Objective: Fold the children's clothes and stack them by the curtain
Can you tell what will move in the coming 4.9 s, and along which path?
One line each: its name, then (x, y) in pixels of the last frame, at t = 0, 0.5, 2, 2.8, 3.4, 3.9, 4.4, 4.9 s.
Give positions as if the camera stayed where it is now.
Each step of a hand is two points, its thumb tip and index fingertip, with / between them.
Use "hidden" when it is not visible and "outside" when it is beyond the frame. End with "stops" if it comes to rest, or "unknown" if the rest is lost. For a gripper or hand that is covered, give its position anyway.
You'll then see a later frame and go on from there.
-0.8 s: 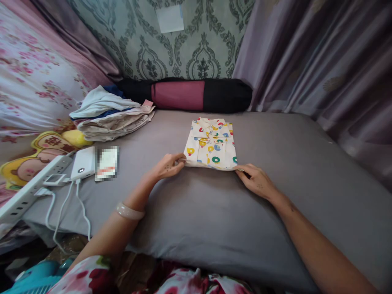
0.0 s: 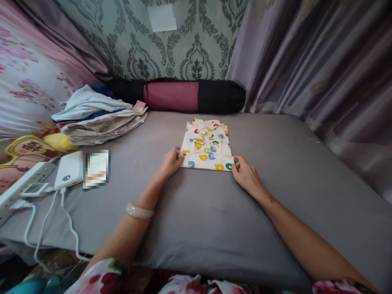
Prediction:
white child's shirt with colorful letters: (207, 146) (206, 145) (207, 145) (207, 145) (207, 145) (207, 144) (208, 145) (211, 173)
left hand: (183, 157)/(182, 150) (198, 162)/(200, 153) (198, 164)/(198, 153) (200, 166)/(200, 155) (203, 170)/(204, 164) (203, 167)/(202, 164) (180, 164)/(191, 154) (177, 197)/(193, 190)
right hand: (234, 165)/(232, 158) (210, 169)/(207, 157) (211, 166)/(209, 154) (216, 163)/(218, 152) (205, 172)/(202, 159) (216, 165)/(210, 157) (229, 164)/(218, 155) (239, 198)/(224, 188)

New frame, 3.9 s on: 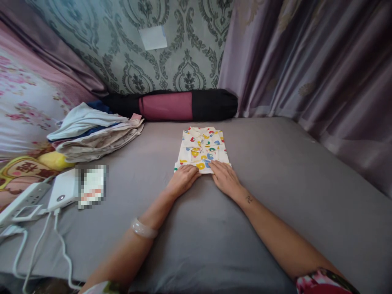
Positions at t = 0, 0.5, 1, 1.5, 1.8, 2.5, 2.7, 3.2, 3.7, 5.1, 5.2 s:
white child's shirt with colorful letters: (203, 152) (204, 153) (209, 182) (209, 188) (209, 172) (206, 162) stops
left hand: (201, 176)/(200, 173) (177, 174)/(188, 163) (175, 211)/(191, 201) (172, 218)/(184, 208) (181, 179)/(183, 179) (185, 152)/(184, 155) (185, 154)/(182, 156) (185, 153)/(181, 152) (202, 158)/(201, 150) (195, 156)/(188, 150) (195, 156)/(188, 150)
right hand: (214, 173)/(208, 164) (227, 171)/(215, 162) (239, 207)/(223, 197) (248, 215)/(230, 206) (234, 178)/(228, 179) (225, 151)/(226, 152) (226, 152)/(228, 152) (227, 154)/(224, 153) (204, 159)/(202, 150) (214, 155)/(220, 148) (214, 155)/(220, 148)

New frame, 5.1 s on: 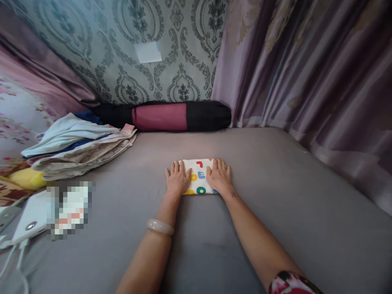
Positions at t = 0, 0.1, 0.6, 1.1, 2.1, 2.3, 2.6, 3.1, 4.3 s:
left hand: (190, 169)/(182, 162) (190, 169)/(182, 162) (197, 169)/(196, 161) (195, 170)/(193, 164) (199, 175)/(193, 166) (200, 177)/(195, 167) (200, 176)/(195, 167) (193, 171)/(186, 162) (185, 156)/(187, 150)
right hand: (209, 167)/(215, 160) (209, 167)/(215, 160) (201, 169)/(199, 161) (200, 171)/(198, 162) (203, 174)/(202, 163) (203, 175)/(203, 164) (203, 175)/(203, 164) (208, 170)/(213, 161) (222, 157)/(218, 156)

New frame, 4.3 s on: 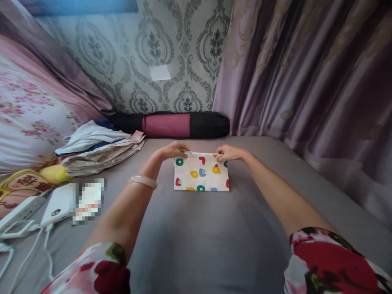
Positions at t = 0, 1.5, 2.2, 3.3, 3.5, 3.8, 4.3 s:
left hand: (188, 158)/(189, 153) (202, 172)/(201, 163) (202, 171)/(202, 165) (198, 170)/(193, 163) (198, 170)/(194, 163) (195, 169)/(190, 163) (193, 169)/(188, 163)
right hand: (220, 160)/(217, 159) (206, 173)/(204, 164) (205, 173)/(203, 165) (204, 172)/(203, 164) (204, 172)/(203, 164) (211, 169)/(214, 161) (214, 168)/(219, 162)

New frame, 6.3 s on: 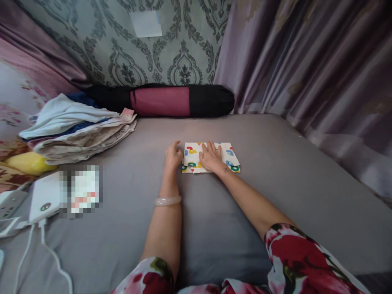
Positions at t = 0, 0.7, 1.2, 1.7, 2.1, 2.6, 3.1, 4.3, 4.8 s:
left hand: (178, 150)/(180, 141) (176, 149)/(178, 141) (175, 147)/(178, 140) (196, 153)/(198, 146) (196, 153)/(198, 147) (207, 155)/(204, 148) (205, 155)/(203, 148) (187, 155)/(185, 157) (187, 153)/(185, 156)
right hand: (200, 152)/(202, 144) (187, 151)/(189, 144) (181, 153)/(183, 145) (200, 154)/(199, 145) (200, 154)/(199, 145) (211, 153)/(211, 145) (213, 152)/(215, 145) (230, 153)/(233, 155) (231, 156)/(237, 155)

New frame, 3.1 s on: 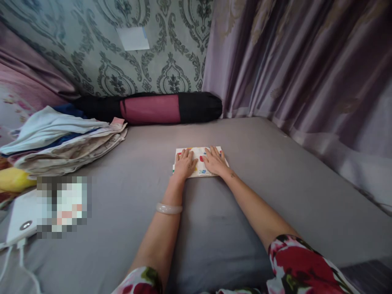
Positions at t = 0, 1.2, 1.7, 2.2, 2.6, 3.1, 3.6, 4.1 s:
white child's shirt with colorful letters: (200, 162) (201, 162) (202, 162) (222, 159) (275, 162) (307, 168) (305, 172) (303, 174)
left hand: (196, 159)/(194, 152) (179, 161)/(176, 163) (178, 159)/(176, 161) (202, 149)/(198, 150) (252, 153)/(251, 155) (289, 168)/(285, 168) (292, 173)/(287, 176) (282, 176)/(284, 177)
right hand: (204, 156)/(206, 149) (220, 156)/(222, 158) (221, 159)/(226, 158) (240, 156)/(245, 157) (296, 158)/(299, 159) (332, 160)/(330, 159) (339, 164)/(330, 162) (322, 165)/(320, 162)

